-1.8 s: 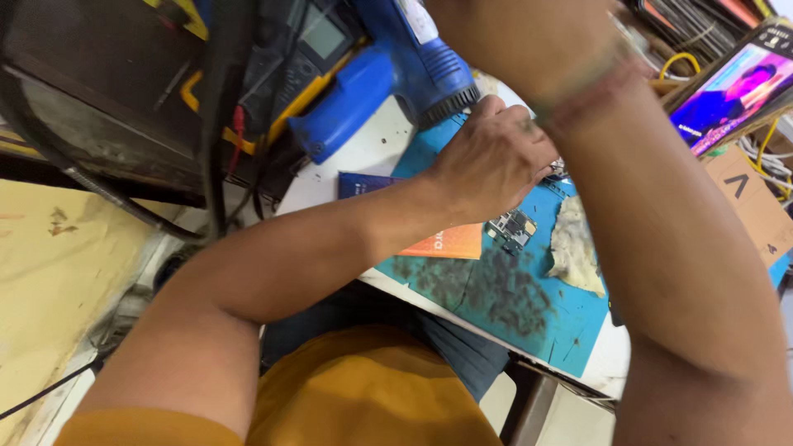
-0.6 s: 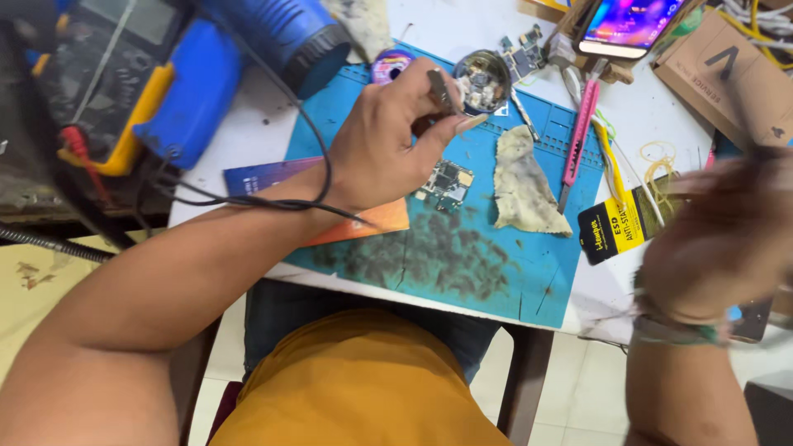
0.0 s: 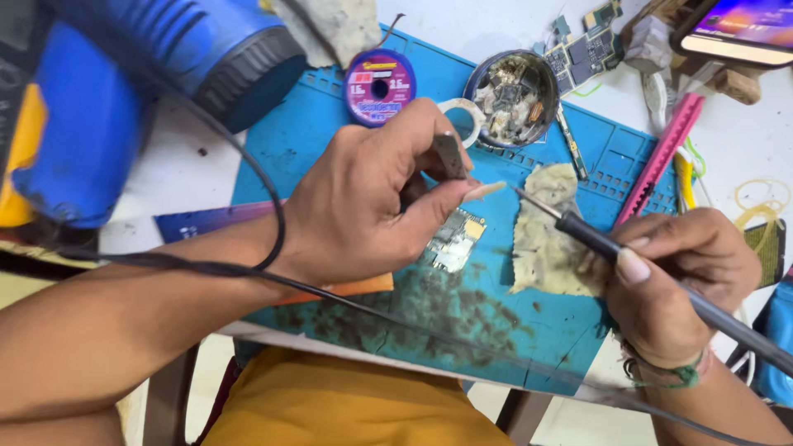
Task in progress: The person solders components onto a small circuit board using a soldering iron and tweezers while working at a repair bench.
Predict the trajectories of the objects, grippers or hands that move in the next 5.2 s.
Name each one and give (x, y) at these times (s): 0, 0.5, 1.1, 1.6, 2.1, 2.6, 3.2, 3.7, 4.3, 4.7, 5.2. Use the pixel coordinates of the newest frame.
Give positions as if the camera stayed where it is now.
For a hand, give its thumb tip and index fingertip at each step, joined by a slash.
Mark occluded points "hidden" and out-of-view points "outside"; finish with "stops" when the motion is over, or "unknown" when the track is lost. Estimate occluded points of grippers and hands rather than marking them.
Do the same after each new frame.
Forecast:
grey and black soldering iron: (644, 275) (611, 294) (609, 293) (565, 320) (583, 307) (549, 338) (592, 325) (585, 299) stops
metal tweezers: (449, 159) (438, 190) (444, 187) (445, 186) (441, 185) (444, 187) (439, 183) (441, 186) stops
left hand: (465, 193)/(450, 166) (457, 212)/(443, 186) (463, 213)/(444, 188) (464, 214)/(442, 188) (456, 216)/(435, 184) (454, 218)/(434, 187) (452, 216)/(432, 183) (455, 217)/(435, 183) (449, 221)/(430, 190) stops
right hand: (629, 260)/(643, 258) (596, 282)/(612, 283) (594, 281)/(612, 277) (544, 312)/(561, 301) (567, 296)/(583, 280) (533, 326)/(527, 313) (567, 295)/(585, 287) (563, 286)/(578, 273) stops

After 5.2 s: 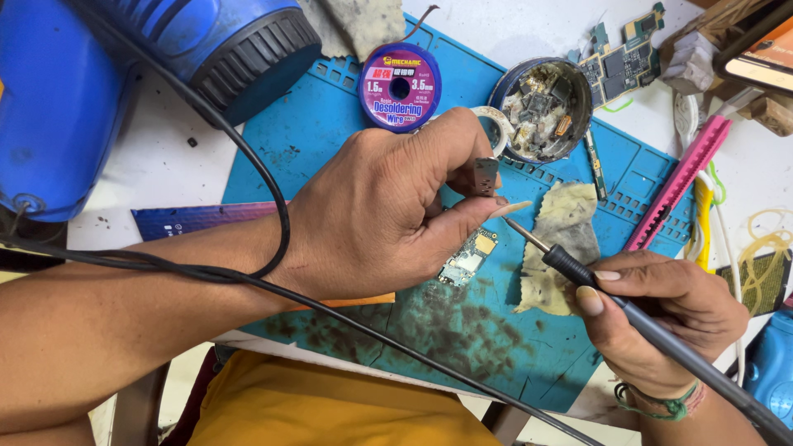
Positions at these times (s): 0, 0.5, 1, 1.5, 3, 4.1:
grey and black soldering iron: (616, 302) (615, 302) (616, 302) hidden (612, 331) (608, 365)

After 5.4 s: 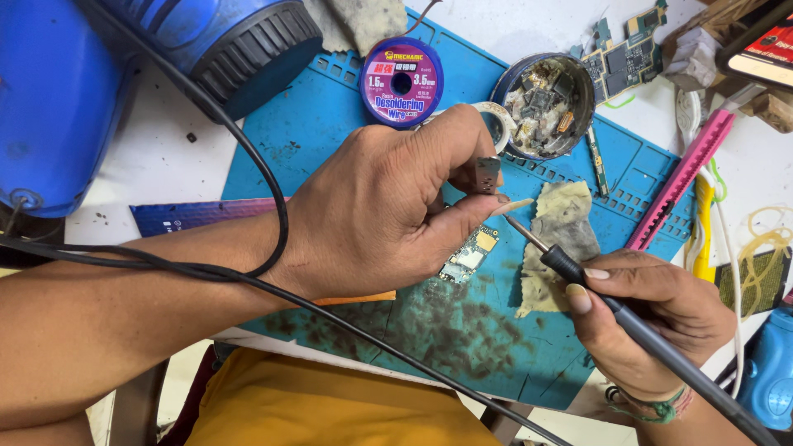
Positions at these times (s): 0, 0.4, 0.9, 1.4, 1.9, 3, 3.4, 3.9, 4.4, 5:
grey and black soldering iron: (611, 306) (609, 305) (611, 304) (609, 302) (609, 302) (611, 304) (609, 303) (630, 300) (740, 255) (692, 233)
metal tweezers: (487, 177) (485, 176) (487, 176) (484, 174) (484, 173) (485, 175) (484, 176) (480, 174) (480, 155) (484, 159)
left hand: (494, 212)/(477, 175) (496, 210)/(477, 174) (496, 209)/(475, 175) (495, 207)/(477, 174) (496, 207)/(478, 174) (496, 209)/(477, 172) (494, 209)/(475, 172) (490, 209)/(471, 170) (491, 203)/(466, 167) (491, 203)/(465, 162)
right hand: (580, 287)/(598, 273) (578, 284)/(597, 271) (579, 283)/(599, 270) (578, 283)/(597, 270) (577, 283)/(597, 271) (578, 284)/(598, 271) (578, 284)/(597, 273) (608, 278)/(637, 264) (685, 199)/(704, 199) (627, 157)/(638, 155)

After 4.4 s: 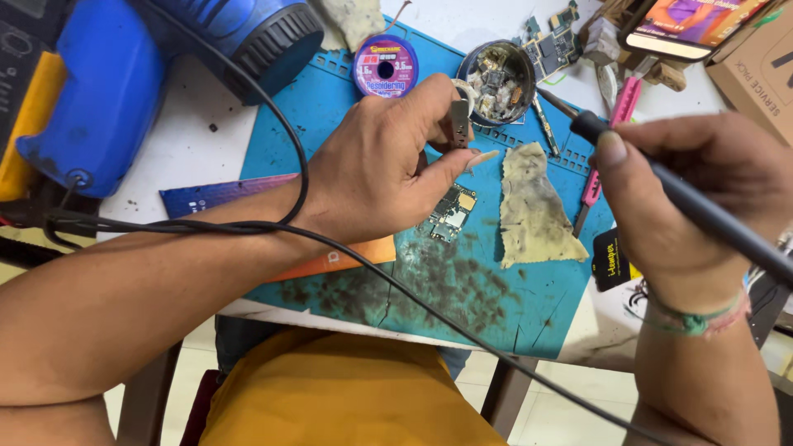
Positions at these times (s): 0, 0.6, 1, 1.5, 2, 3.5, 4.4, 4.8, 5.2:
grey and black soldering iron: (663, 180) (623, 160) (623, 160) (620, 236) (588, 247) (579, 243) stops
right hand: (617, 143)/(631, 144) (568, 110)/(576, 110) (571, 114)/(580, 120) (603, 200)/(610, 200) (553, 226)/(565, 226) stops

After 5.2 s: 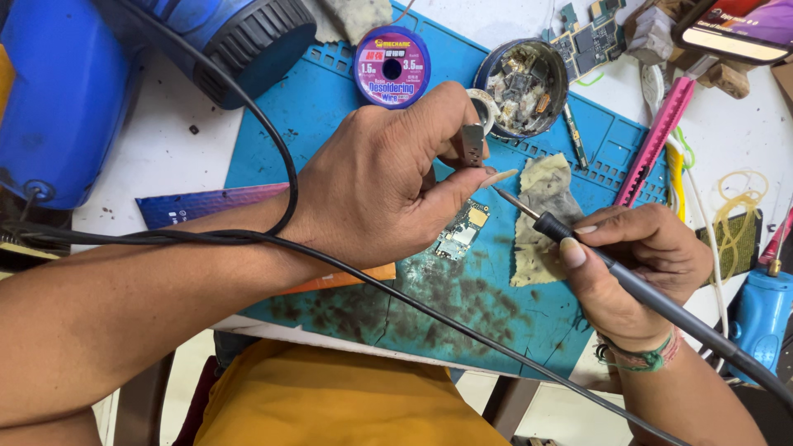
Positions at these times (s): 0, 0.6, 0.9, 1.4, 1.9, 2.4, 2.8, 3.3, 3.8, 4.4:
grey and black soldering iron: (608, 266) (599, 273) (577, 293) (603, 296) (593, 292) (597, 290) (602, 293) (594, 286) (596, 275) (595, 273)
right hand: (575, 242)/(591, 242) (564, 246)/(581, 246) (543, 271)/(546, 260) (564, 256)/(579, 254) (562, 259)/(577, 254) (563, 256)/(580, 255) (564, 254)/(580, 254) (561, 254)/(581, 249) (559, 249)/(576, 245) (555, 249)/(572, 243)

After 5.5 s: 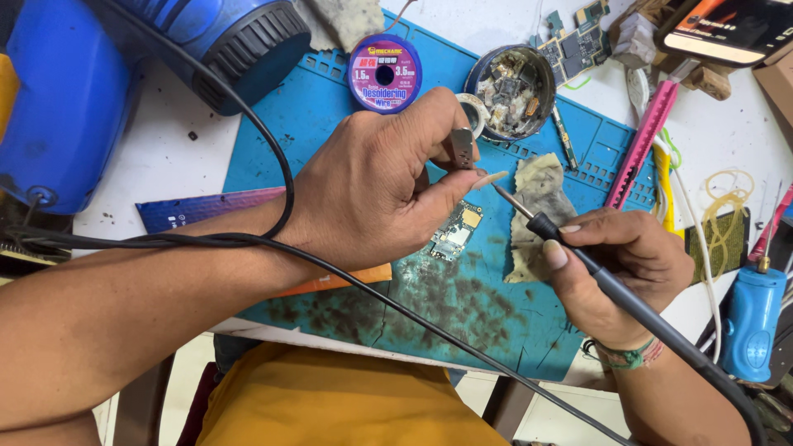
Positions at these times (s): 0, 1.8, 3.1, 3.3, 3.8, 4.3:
metal tweezers: (462, 150) (460, 134) (454, 130) (430, 144) (441, 130) (459, 118)
left hand: (477, 182)/(454, 152) (480, 163)/(463, 109) (471, 180)/(437, 135) (467, 163)/(457, 117) (469, 156)/(467, 109) (481, 177)/(451, 128)

